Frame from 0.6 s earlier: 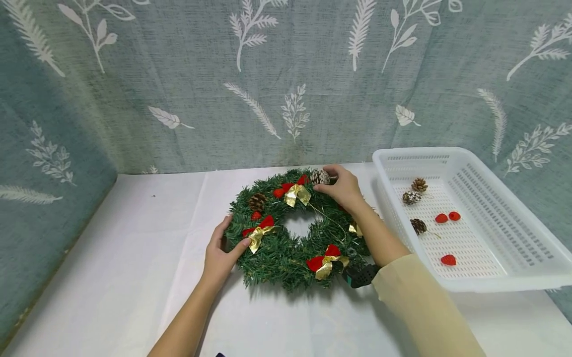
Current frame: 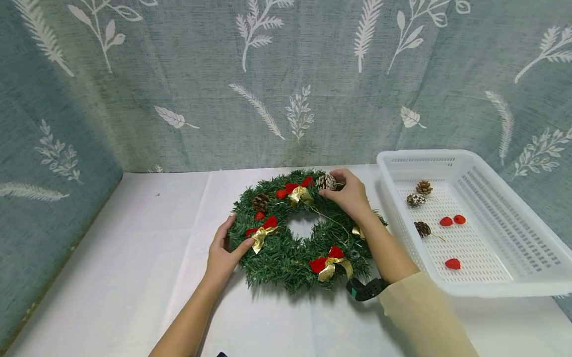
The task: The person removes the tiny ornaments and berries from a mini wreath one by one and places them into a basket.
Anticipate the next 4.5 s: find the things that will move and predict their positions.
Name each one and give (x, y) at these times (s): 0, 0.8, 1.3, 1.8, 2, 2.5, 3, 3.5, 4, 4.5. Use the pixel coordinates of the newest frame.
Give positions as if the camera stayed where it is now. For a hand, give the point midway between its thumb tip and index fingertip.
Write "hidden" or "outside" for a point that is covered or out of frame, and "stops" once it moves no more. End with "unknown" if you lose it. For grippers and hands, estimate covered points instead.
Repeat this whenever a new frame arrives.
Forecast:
large white-tipped pine cone: (326, 183) (334, 185) (334, 183) (336, 189) (351, 187) (386, 177) (437, 171) (469, 176) (484, 185) (457, 221)
right hand: (317, 182) (326, 183) (328, 182) (335, 192) (351, 191) (383, 183) (433, 177) (465, 178) (482, 185) (492, 191)

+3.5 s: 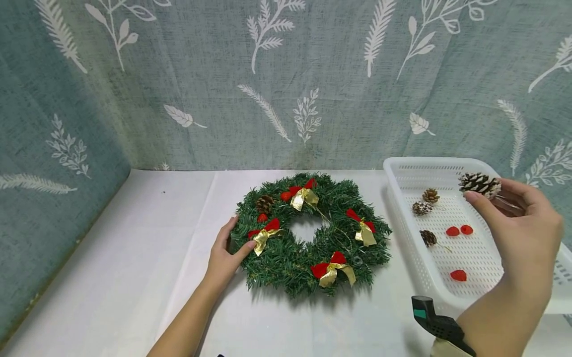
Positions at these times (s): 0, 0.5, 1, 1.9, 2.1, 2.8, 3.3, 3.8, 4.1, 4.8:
large white-tipped pine cone: (480, 185) (494, 194) (465, 230) (483, 249) stops
right hand: (475, 187) (491, 194) (501, 200) (486, 181) (471, 178) (423, 171) (360, 172) (311, 174) (288, 183) (275, 192)

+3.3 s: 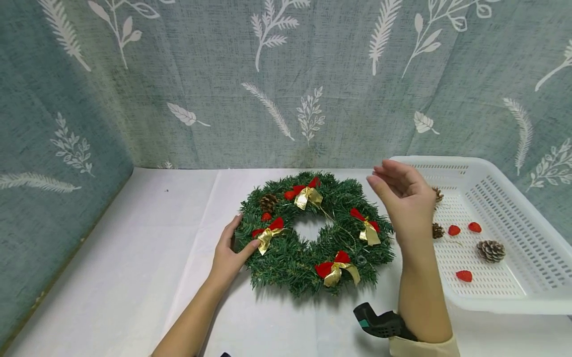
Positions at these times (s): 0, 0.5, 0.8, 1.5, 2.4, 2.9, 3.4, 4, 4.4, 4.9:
right hand: (366, 171) (316, 173) (292, 183) (279, 191) (279, 196) (279, 198) (279, 198) (281, 194) stops

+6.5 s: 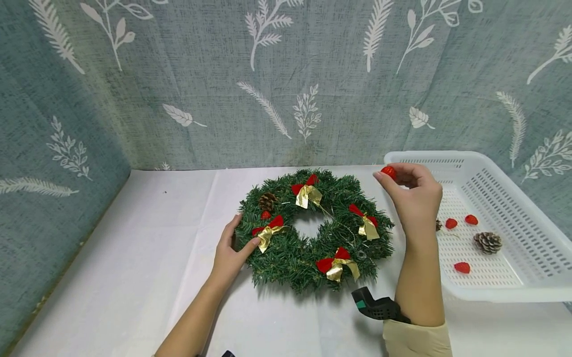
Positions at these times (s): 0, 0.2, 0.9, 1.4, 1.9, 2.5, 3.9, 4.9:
red berry ornament: (388, 173) (406, 172) (447, 178) hidden hidden (468, 235) stops
right hand: (374, 170) (390, 171) (430, 174) (450, 171) (446, 163) (405, 159) (286, 179) (255, 191)

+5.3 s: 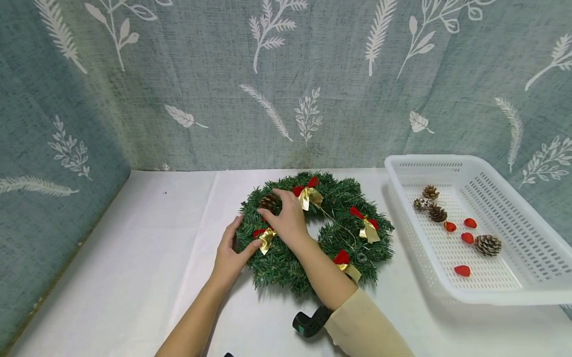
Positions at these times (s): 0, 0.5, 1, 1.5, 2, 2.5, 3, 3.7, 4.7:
brown pine cone: (270, 203) (271, 204) (272, 204) (270, 201) (271, 199) (274, 192) (284, 189) (309, 182) (354, 177)
right hand: (259, 198) (260, 201) (260, 200) (259, 200) (262, 198) (264, 193) (273, 188) (298, 182) (342, 175)

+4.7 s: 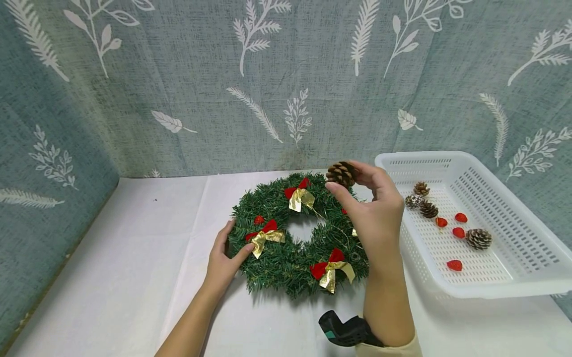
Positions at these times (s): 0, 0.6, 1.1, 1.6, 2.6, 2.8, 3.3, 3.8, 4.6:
brown pine cone: (341, 176) (376, 170) (415, 171) (438, 177) (426, 230) stops
right hand: (330, 175) (366, 169) (403, 170) (426, 173) (432, 169) (418, 166) (391, 161) (347, 163) (289, 177)

